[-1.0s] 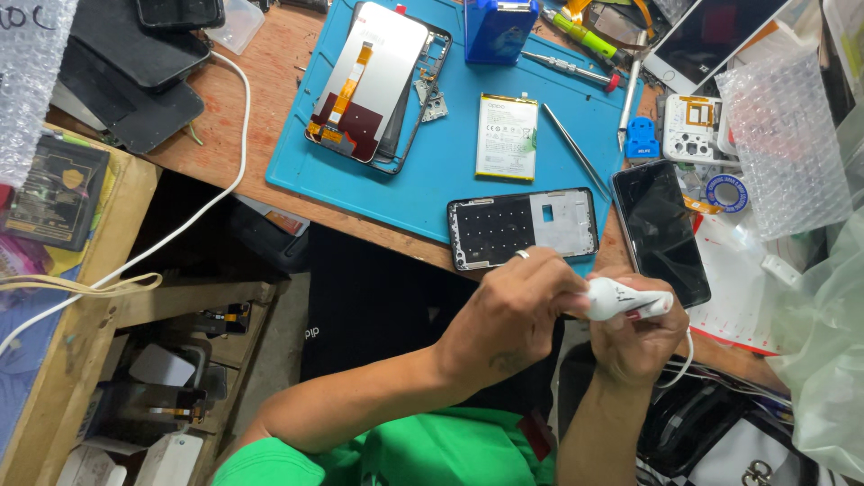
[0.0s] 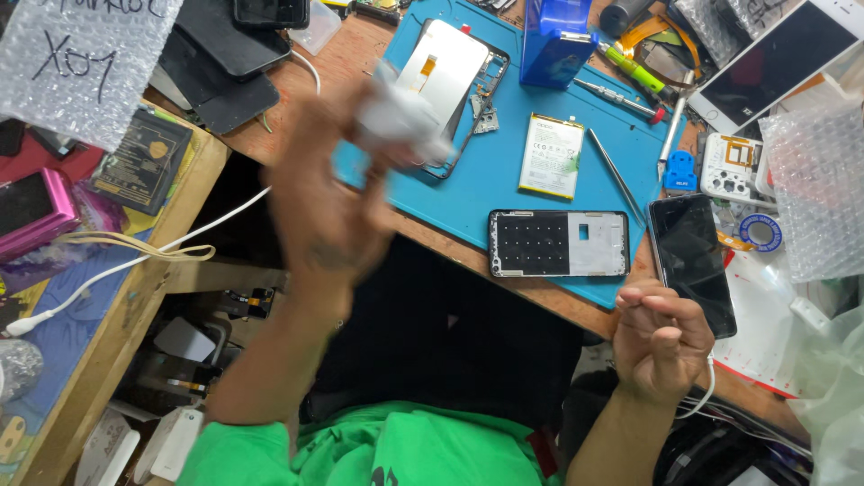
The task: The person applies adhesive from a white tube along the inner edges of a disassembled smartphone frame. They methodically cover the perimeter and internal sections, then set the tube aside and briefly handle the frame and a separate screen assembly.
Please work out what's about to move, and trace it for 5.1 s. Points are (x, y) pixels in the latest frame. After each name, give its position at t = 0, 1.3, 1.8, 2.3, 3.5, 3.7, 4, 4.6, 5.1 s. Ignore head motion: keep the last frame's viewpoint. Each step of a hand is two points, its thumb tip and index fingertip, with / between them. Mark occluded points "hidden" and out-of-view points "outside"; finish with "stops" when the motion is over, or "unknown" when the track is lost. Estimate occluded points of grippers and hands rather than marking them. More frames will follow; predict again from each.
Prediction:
white adhesive tube: (401, 119) (324, 87) stops
black and silver phone midframe: (559, 243) (559, 243) (558, 249) (646, 164) (635, 137) stops
phone screen assembly: (440, 78) (440, 78) (440, 78) (440, 78) (449, 81) (454, 79) (456, 84) (543, 171) (566, 214)
left hand: (400, 144)/(381, 100) (383, 154)/(382, 136) (370, 213)/(367, 204) (373, 224)/(370, 213) (465, 136)/(415, 57) (465, 135)/(415, 55) (468, 128)/(414, 43) (551, 230)/(518, 162) (512, 188)/(532, 152)
right hand: (673, 339)/(653, 300) (588, 307)/(613, 202) (595, 293)/(582, 190) (665, 229)/(721, 108) (639, 187)/(718, 79) (633, 220)/(726, 126) (571, 259)/(640, 195) (534, 271)/(555, 183) (568, 285)/(611, 192)

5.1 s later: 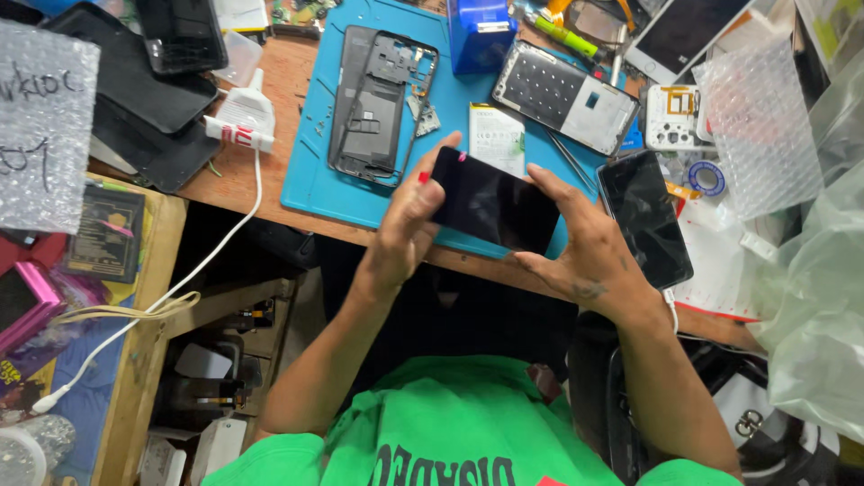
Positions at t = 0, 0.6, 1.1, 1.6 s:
phone screen assembly: (494, 201) (496, 222) (495, 220) (494, 213)
left hand: (435, 188)/(456, 141) (481, 163)/(486, 128) (490, 175)/(487, 126) (484, 136)/(474, 108)
right hand: (515, 262)/(535, 169) (531, 270)/(530, 176) (526, 267)/(532, 182) (519, 261)/(537, 175)

